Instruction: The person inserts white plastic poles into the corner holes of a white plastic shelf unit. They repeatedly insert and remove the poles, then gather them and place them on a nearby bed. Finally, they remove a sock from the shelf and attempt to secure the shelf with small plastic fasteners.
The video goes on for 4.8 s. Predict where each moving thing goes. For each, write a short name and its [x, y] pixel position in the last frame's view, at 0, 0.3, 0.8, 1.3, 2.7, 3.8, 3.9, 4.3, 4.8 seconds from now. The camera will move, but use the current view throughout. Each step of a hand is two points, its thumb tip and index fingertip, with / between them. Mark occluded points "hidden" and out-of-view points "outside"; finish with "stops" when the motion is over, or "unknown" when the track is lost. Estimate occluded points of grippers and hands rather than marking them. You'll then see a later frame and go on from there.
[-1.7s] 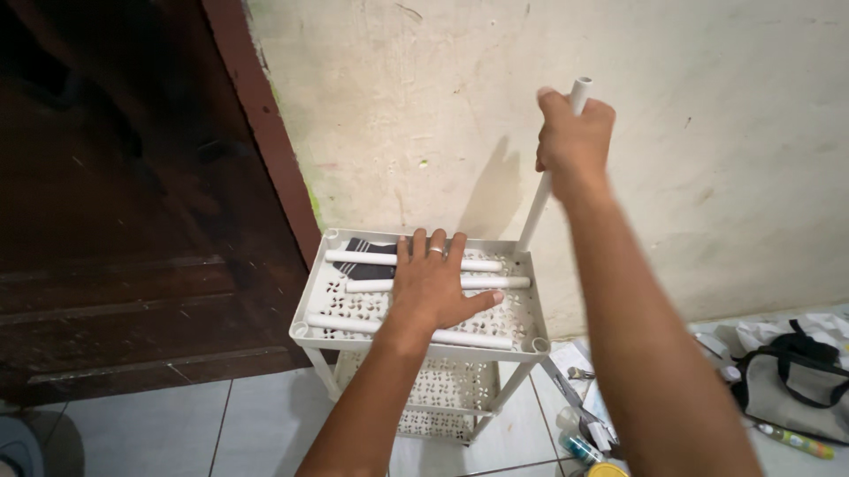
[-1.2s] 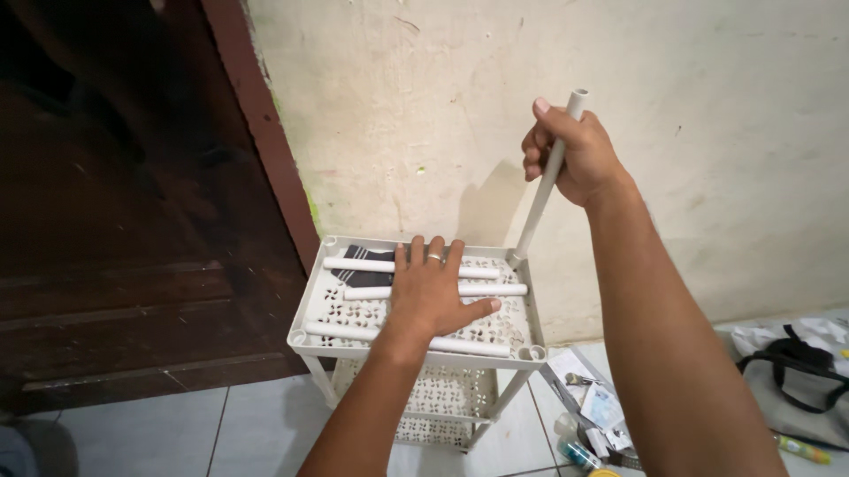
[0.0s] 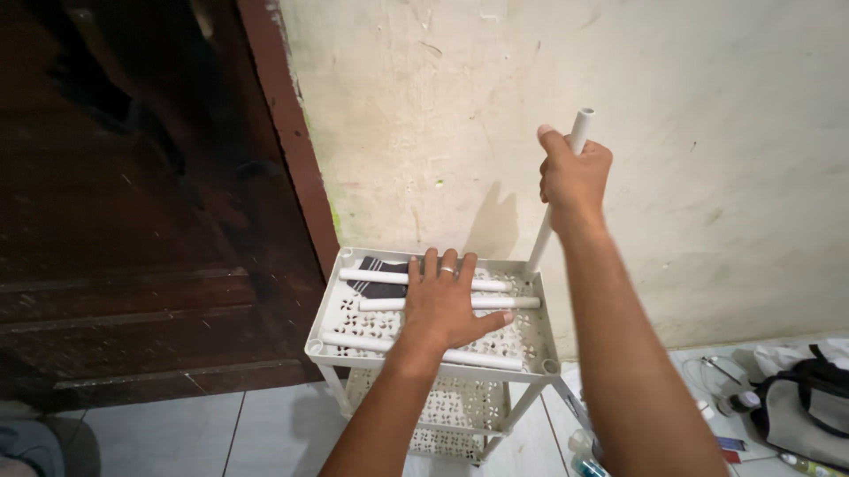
left hand: [510, 319]/[468, 254] [509, 322]/[469, 255] [507, 319]/[467, 254] [507, 321]/[467, 254] [504, 320]/[464, 254] [593, 168]/[569, 184] [586, 162]/[564, 188] [587, 139]/[573, 172] [611, 169]/[568, 165]
right hand: [544, 130]/[560, 165] [550, 129]/[574, 166] [542, 132]/[557, 167] [554, 140]/[553, 176] [533, 159]/[539, 178] [511, 279]/[526, 280] [509, 278]/[525, 279] [493, 284]/[520, 279] [500, 283]/[520, 277]

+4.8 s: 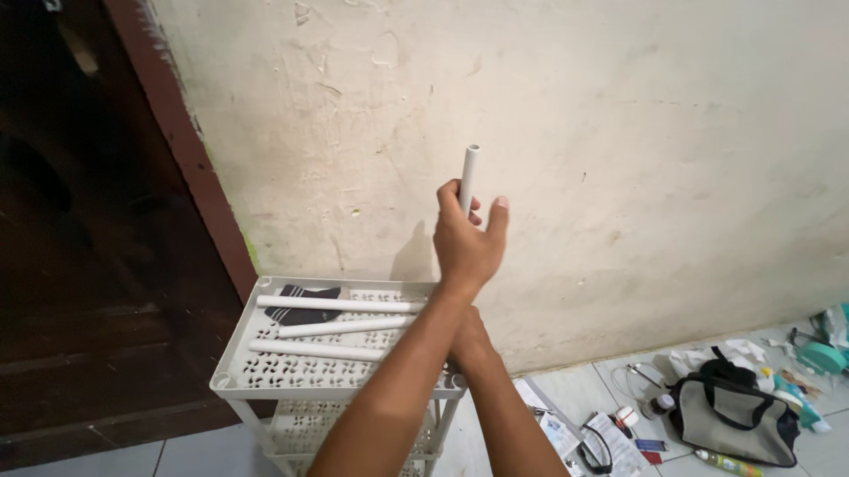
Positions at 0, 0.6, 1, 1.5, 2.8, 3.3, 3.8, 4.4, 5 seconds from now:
left hand: [503, 196]/[470, 194] [494, 169]/[480, 190] [498, 165]/[477, 191] [490, 169]/[474, 204] [488, 178]/[478, 201] [488, 188]/[468, 205] [497, 172]/[476, 203] [489, 187]/[471, 197] [438, 280]/[416, 241]

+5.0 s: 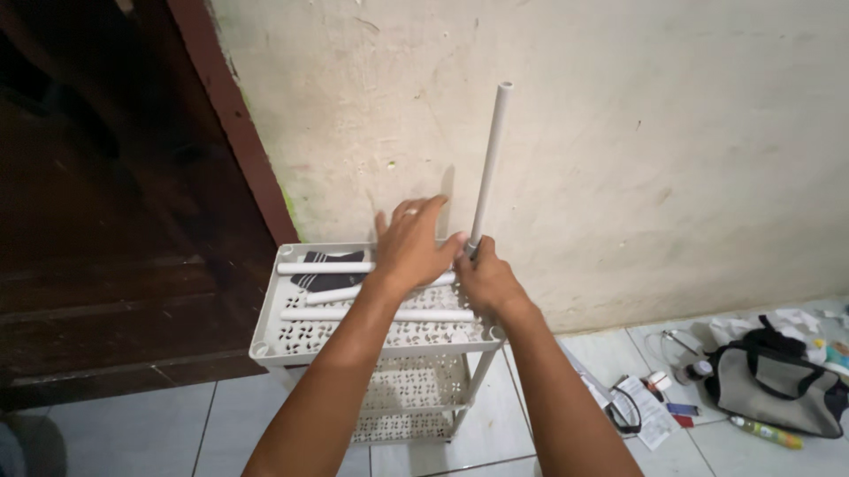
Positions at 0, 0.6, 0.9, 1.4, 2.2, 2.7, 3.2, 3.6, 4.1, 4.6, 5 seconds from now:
white plastic shelf unit: [385, 337] [380, 339] [380, 342] [383, 341] [376, 335] [377, 337] [376, 334] [373, 338] [381, 337] [375, 337] [369, 328]
left hand: [465, 237]/[442, 196] [441, 257]/[429, 245] [441, 256]/[426, 247] [440, 256]/[428, 246] [475, 197]/[450, 183] [497, 143]/[495, 176] [495, 144]/[495, 170] [497, 150]/[493, 180] [471, 250]/[459, 229] [480, 248]/[468, 253] [473, 247]/[465, 250]
right hand: [456, 251]/[476, 251] [477, 164]/[470, 169] [471, 150]/[472, 181] [477, 154]/[476, 183] [453, 263]/[470, 276] [454, 265]/[474, 280] [452, 266]/[474, 280] [449, 265]/[473, 277] [462, 262]/[474, 280] [490, 151]/[486, 160] [476, 158]/[478, 183]

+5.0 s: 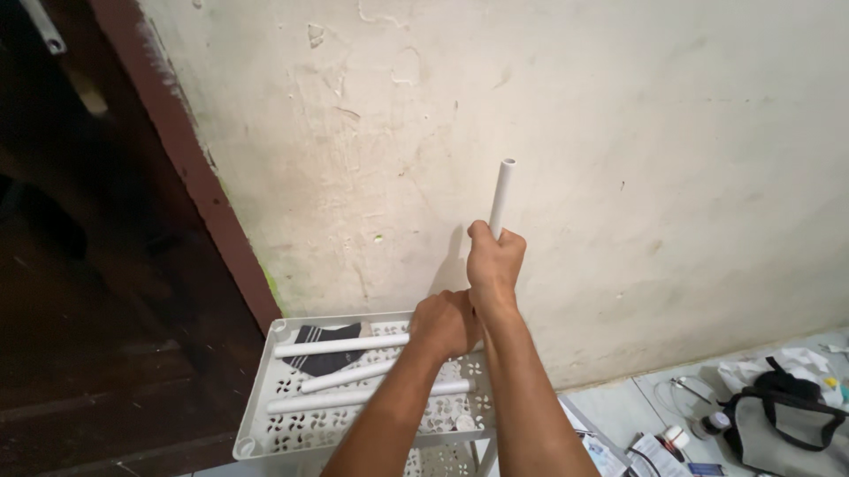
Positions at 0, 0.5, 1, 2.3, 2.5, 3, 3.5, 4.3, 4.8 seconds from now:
white plastic pole: [494, 241] [494, 245] [487, 242] [487, 242] [486, 245] [490, 252] [486, 247] [497, 252] [501, 268]
white plastic shelf unit: [375, 409] [379, 410] [385, 415] [383, 422] [383, 423] [379, 417] [371, 409] [375, 430] [379, 416]
left hand: [480, 314]/[472, 316] [479, 315]/[470, 321] [493, 318]/[475, 302] [433, 347]/[422, 298] [498, 268]/[481, 232] [520, 205]/[511, 244] [507, 191]/[507, 229] [522, 201]/[516, 240] [506, 296]/[503, 295]
right hand: [476, 227]/[480, 251] [476, 232]/[480, 253] [480, 329]/[509, 297] [455, 315]/[461, 321] [457, 314]/[465, 327] [448, 343]/[464, 334] [451, 332]/[466, 332] [447, 342]/[464, 338] [471, 343]/[476, 345]

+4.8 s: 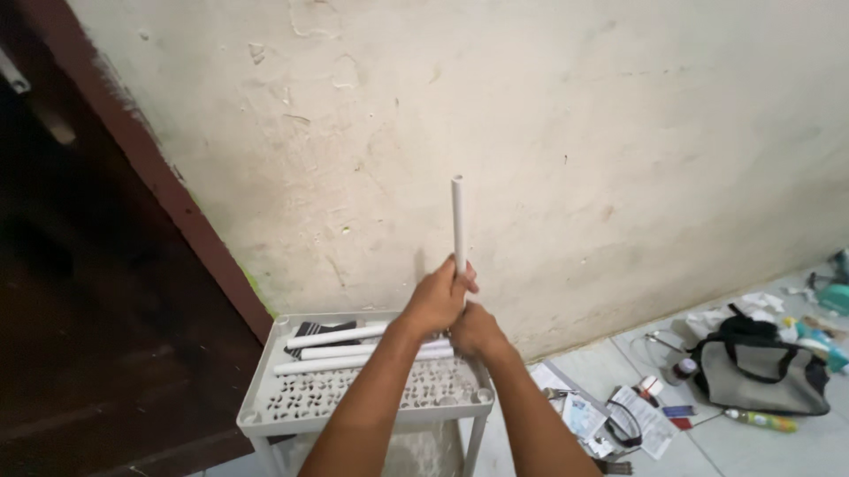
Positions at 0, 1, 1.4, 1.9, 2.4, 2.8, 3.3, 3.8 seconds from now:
white plastic pole: [460, 248] [438, 231] stops
left hand: [470, 272]/[469, 273] [386, 337]/[370, 319] [368, 321]/[351, 310] [369, 313]/[354, 306] [368, 312]/[354, 310] [365, 312]/[351, 311] [373, 311]/[355, 309] [460, 287]/[440, 280]
right hand: [450, 322]/[456, 325] [437, 300]/[455, 312] [433, 284]/[457, 294] [433, 275]/[457, 287] [431, 279]/[449, 296] [419, 284]/[444, 283] [446, 308]/[457, 292] [464, 318]/[459, 297]

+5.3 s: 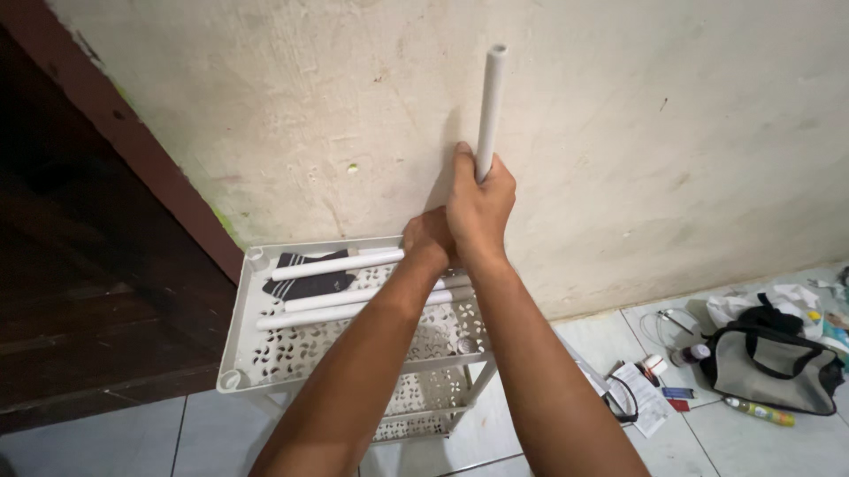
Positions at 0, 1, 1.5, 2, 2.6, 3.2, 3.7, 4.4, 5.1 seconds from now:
left hand: [485, 244]/[466, 233] [498, 243]/[472, 230] [488, 243]/[459, 241] [505, 134]/[491, 107] [513, 78]/[510, 46] [477, 155]/[484, 165] [451, 122]/[475, 166] [489, 108]/[502, 154] [456, 251]/[451, 243]
right hand: [467, 142]/[459, 175] [462, 113]/[473, 154] [464, 238]/[525, 185] [451, 312]/[501, 256] [452, 313]/[496, 255] [454, 316]/[499, 256] [455, 323]/[499, 259] [452, 320]/[496, 256] [461, 136]/[470, 151]

